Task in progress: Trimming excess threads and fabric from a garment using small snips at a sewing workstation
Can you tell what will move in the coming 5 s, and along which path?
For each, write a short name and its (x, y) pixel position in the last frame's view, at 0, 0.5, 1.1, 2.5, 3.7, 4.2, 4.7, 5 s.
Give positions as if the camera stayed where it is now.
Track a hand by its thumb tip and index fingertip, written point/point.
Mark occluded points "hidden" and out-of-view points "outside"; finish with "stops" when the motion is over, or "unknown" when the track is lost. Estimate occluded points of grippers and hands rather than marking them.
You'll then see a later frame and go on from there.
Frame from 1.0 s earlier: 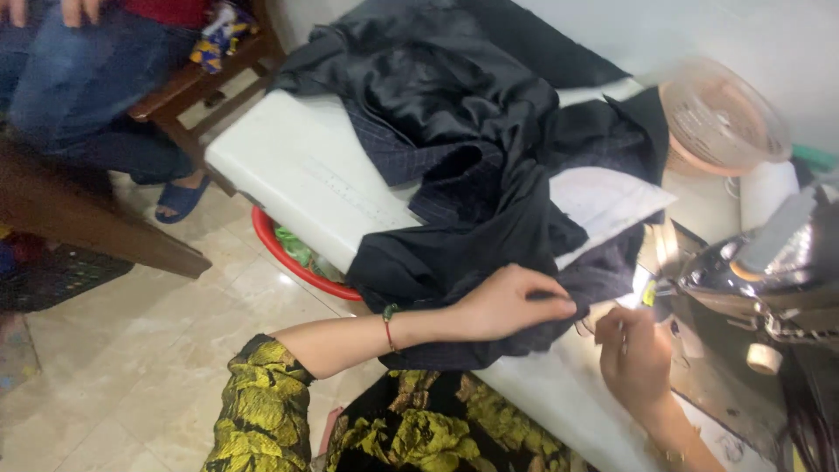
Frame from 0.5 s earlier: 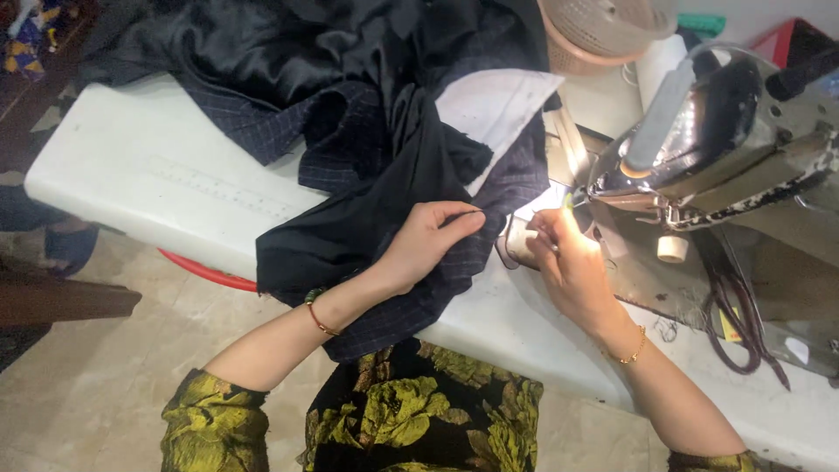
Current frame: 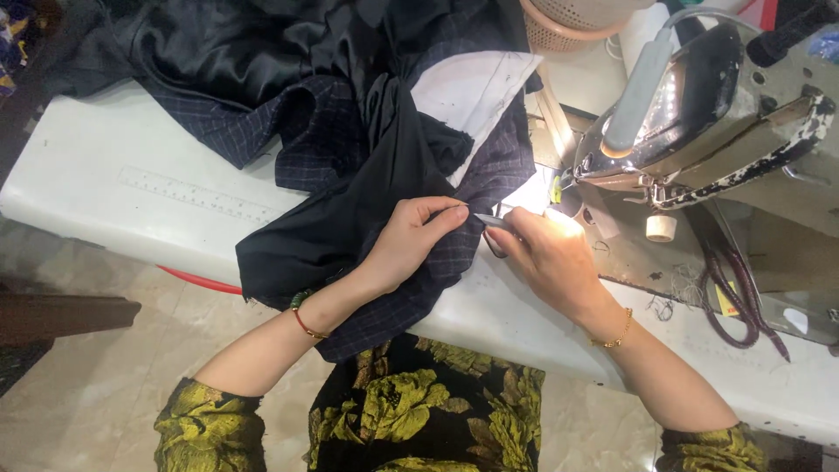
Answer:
dark pinstriped jacket with black lining: (361, 144) (359, 132) (372, 98) (372, 96) (380, 95) (342, 96) (304, 100) (281, 112)
small metal thread snips: (498, 224) (511, 228) (522, 213) (537, 255) (531, 212) (530, 206) (529, 200) (532, 105)
left hand: (463, 211)/(475, 216) (492, 215)/(482, 221) (484, 177)/(458, 192) (481, 181)/(459, 196) (484, 180)/(462, 197) (458, 174)/(443, 191) (435, 176)/(441, 197) (424, 109)/(450, 95)
right hand: (494, 234)/(509, 234) (500, 229)/(499, 213) (516, 205)/(493, 229) (531, 196)/(504, 215) (500, 206)/(503, 180) (508, 169)/(518, 166) (509, 181)/(507, 188) (488, 88)/(487, 119)

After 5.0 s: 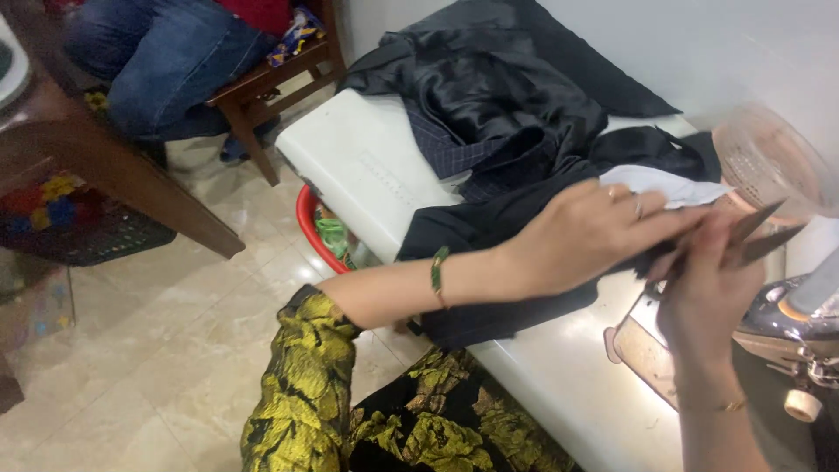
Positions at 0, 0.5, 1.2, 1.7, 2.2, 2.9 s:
dark pinstriped jacket with black lining: (531, 164) (521, 129) (544, 178) (563, 176) (572, 176) (569, 179)
small metal thread snips: (747, 243) (750, 151) (674, 252) (637, 301) (631, 305) (638, 318)
left hand: (650, 208)/(689, 207) (664, 139)/(684, 139) (603, 270)/(594, 279) (623, 278)/(595, 285) (633, 281)/(598, 292) (621, 280)/(603, 294)
right hand: (715, 215)/(692, 237) (735, 116)/(707, 153) (652, 291)/(648, 294) (627, 310)/(642, 302) (626, 309)/(638, 309) (627, 319)/(638, 346)

